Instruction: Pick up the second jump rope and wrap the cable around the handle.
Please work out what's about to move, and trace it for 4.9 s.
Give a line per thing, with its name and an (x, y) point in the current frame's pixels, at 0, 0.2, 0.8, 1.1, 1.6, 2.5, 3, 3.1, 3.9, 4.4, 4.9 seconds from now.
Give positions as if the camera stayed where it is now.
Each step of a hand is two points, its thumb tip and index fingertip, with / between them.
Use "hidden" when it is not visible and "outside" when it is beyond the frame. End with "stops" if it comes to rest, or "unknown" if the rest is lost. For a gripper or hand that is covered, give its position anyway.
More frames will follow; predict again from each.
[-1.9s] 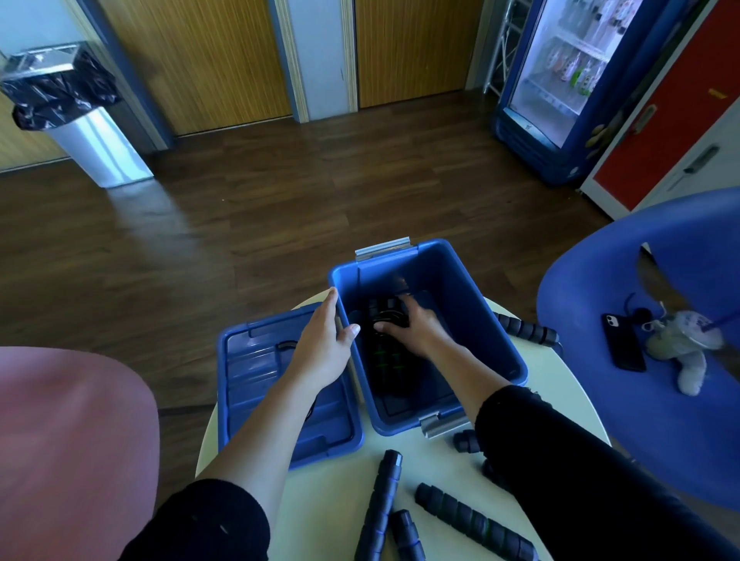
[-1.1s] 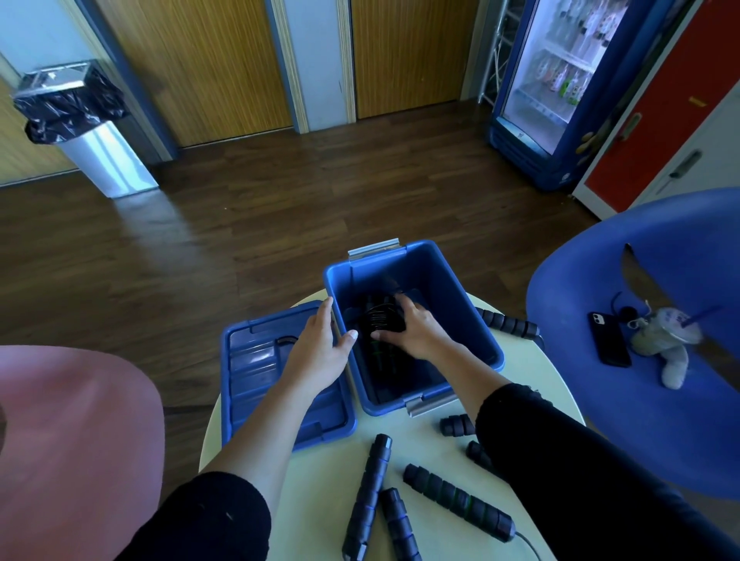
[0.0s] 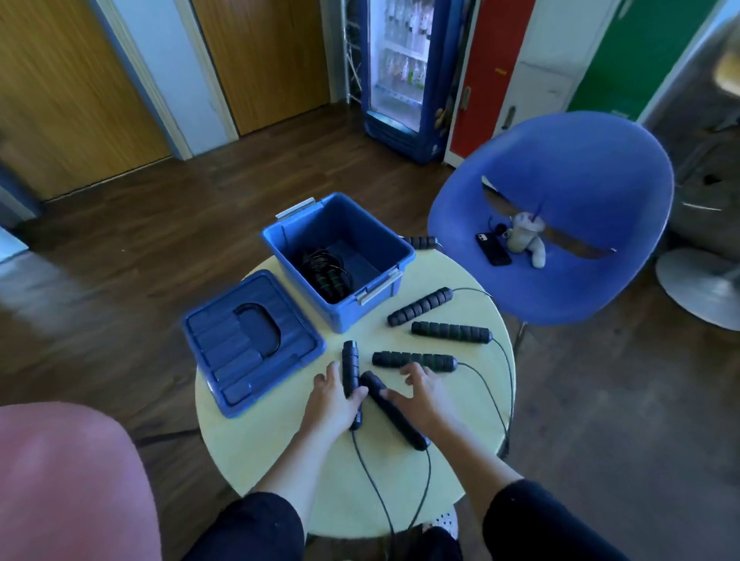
jump rope with black handles: (372, 399) (369, 390) (385, 387) (384, 362) (362, 308) (348, 208) (307, 185) (298, 183) (257, 97) (216, 93) (263, 196)
left hand: (364, 383)/(335, 359) (365, 396)/(340, 363) (372, 415)/(358, 370) (371, 403)/(355, 352) (347, 250)/(333, 248) (321, 329)/(338, 115) (294, 257)/(267, 114) (281, 251)/(250, 107) (216, 46)/(242, 102) (99, 109)/(170, 101) (242, 289)/(198, 176)
right hand: (382, 389)/(402, 372) (378, 406)/(396, 381) (389, 380)/(385, 383) (363, 369)/(373, 359) (325, 331)/(335, 298) (335, 271)/(308, 159) (322, 236)/(356, 218) (343, 222)/(365, 245) (185, 191)/(175, 265) (226, 310)/(252, 332) (226, 178)/(263, 142)

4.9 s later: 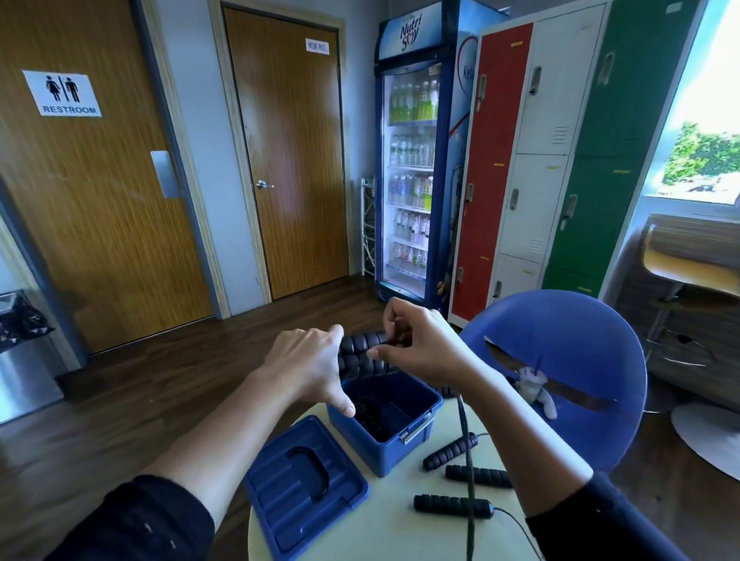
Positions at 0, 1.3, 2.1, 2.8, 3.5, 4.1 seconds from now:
jump rope with black handles: (354, 356) (360, 346) (372, 367) (371, 361) (312, 335) (345, 361)
left hand: (358, 413)/(335, 346) (379, 401)/(370, 322) (390, 421)/(367, 354) (394, 431)/(381, 299) (347, 383)/(287, 323) (354, 418)/(352, 351)
right hand: (369, 350)/(393, 336) (374, 358)/(377, 399) (352, 353)/(376, 316) (362, 338)/(368, 334) (352, 380)/(362, 382) (324, 327)/(344, 314)

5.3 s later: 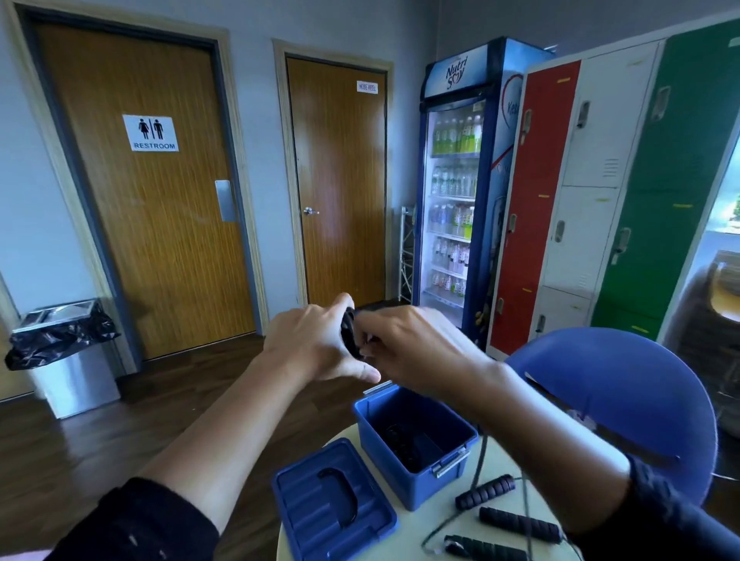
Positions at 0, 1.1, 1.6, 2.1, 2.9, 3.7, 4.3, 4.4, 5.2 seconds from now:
jump rope with black handles: (351, 334) (373, 344) (354, 336) (350, 350) (358, 354) (344, 344) (346, 344) (346, 345) (377, 372)
left hand: (386, 374)/(354, 313) (392, 402)/(404, 314) (389, 394)/(356, 317) (353, 394)/(339, 332) (372, 416)/(381, 334) (374, 397)/(357, 329) (385, 390)/(337, 327) (393, 393)/(351, 328) (398, 402)/(395, 351)
right hand: (366, 343)/(362, 340) (390, 358)/(394, 365) (371, 367)/(378, 386) (370, 371)/(361, 372) (333, 313)/(357, 315) (361, 331)/(365, 373) (372, 368)/(365, 364) (376, 369)/(369, 367) (380, 330)/(379, 330)

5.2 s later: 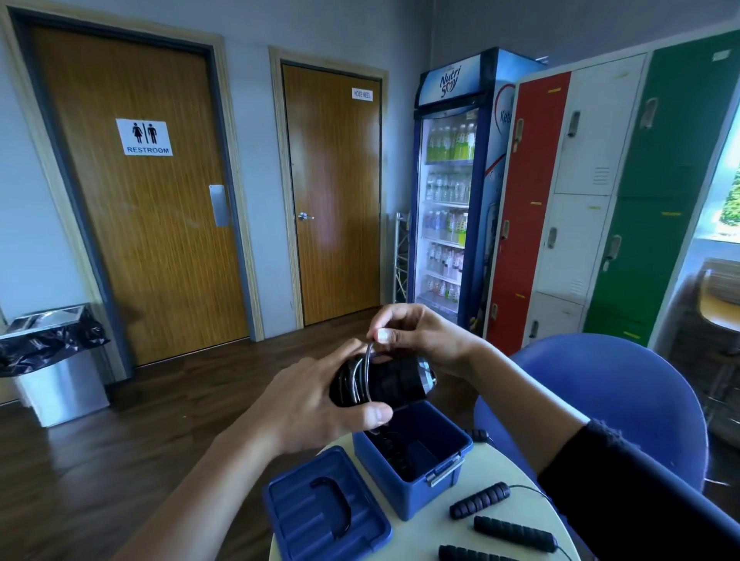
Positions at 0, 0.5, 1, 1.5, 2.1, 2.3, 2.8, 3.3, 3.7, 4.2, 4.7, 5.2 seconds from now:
jump rope with black handles: (370, 382) (363, 390) (371, 397) (366, 403) (362, 396) (360, 396) (361, 396) (362, 402) (357, 401) (351, 398) (349, 399) (358, 393)
left hand: (390, 413)/(387, 360) (379, 410)/(375, 385) (390, 418)/(386, 390) (386, 425)/(381, 393) (378, 411)/(385, 386) (375, 408)/(382, 385) (375, 407)/(383, 384) (372, 409)/(387, 387) (366, 391)/(379, 388) (359, 385)/(374, 402) (359, 386)/(368, 413) (375, 398)/(390, 365)
right hand: (372, 338)/(372, 339) (396, 345)/(376, 356) (400, 365)/(391, 362) (410, 347)/(401, 350) (407, 358)/(400, 366) (410, 355)/(393, 366) (416, 373)/(393, 359) (417, 389)/(400, 364) (398, 378)/(388, 350) (399, 377)/(395, 354) (396, 371)/(389, 357) (384, 412)/(377, 368)

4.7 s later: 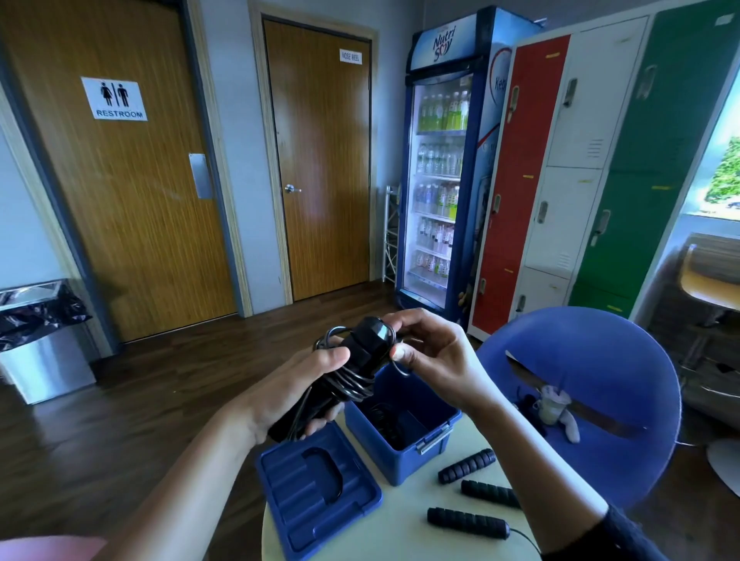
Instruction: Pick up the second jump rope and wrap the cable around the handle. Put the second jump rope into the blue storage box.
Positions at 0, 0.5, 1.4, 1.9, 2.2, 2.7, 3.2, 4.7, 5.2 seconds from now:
jump rope with black handles: (341, 371) (348, 362) (360, 367) (357, 371) (350, 359) (355, 350) (348, 342) (430, 351) (415, 380)
left hand: (352, 357)/(360, 385) (369, 370)/(383, 336) (393, 416)/(370, 317) (377, 375)/(369, 314) (309, 307)/(314, 338) (326, 302)/(319, 330) (314, 299)/(315, 337) (375, 375)/(374, 381) (380, 397)/(367, 384)
right hand: (390, 342)/(383, 328) (377, 384)/(370, 340) (354, 325)/(381, 351) (376, 331)/(380, 363) (389, 309)/(393, 342) (390, 290)/(393, 332) (382, 284)/(390, 310) (413, 367)/(418, 343) (404, 411)/(389, 387)

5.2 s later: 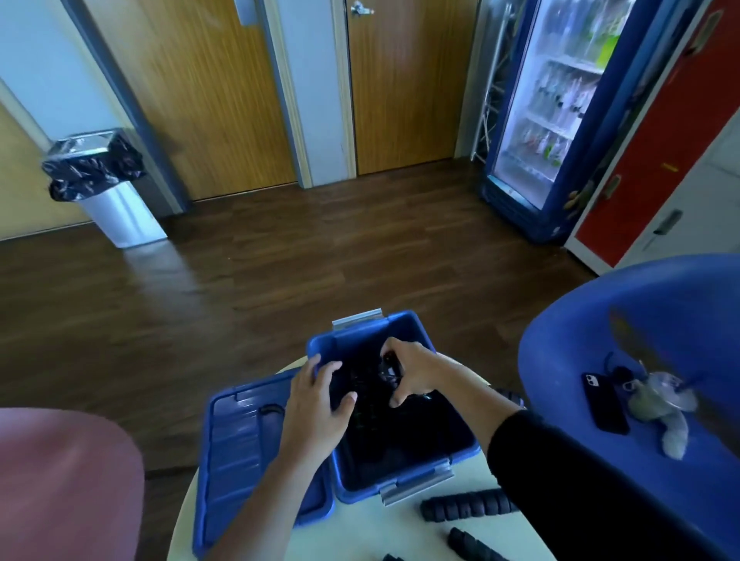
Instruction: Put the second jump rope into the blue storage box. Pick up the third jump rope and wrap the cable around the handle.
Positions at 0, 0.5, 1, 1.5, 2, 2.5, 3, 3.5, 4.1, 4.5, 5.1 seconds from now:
jump rope with black handles: (402, 393) (415, 405) (415, 407) (419, 418) (414, 419) stops
jump rope with green-striped handles: (468, 548) (468, 548) (468, 548) (468, 548) (468, 548) (468, 548) (468, 548) (468, 548) outside outside (458, 557)
left hand: (352, 389)/(341, 359) (358, 399)/(342, 364) (362, 406)/(347, 368) (364, 410)/(349, 372) (364, 415)/(349, 374) (358, 424)/(342, 383) (360, 441)/(350, 398) outside/(399, 539) outside/(375, 557) outside/(412, 559) outside/(423, 529)
right hand: (393, 407)/(385, 360) (384, 399)/(388, 353) (385, 399)/(379, 358) (411, 408)/(383, 351) (404, 410)/(381, 353) (399, 416)/(394, 350) (391, 415)/(399, 375) (460, 516)/(474, 498) outside/(500, 540) outside outside

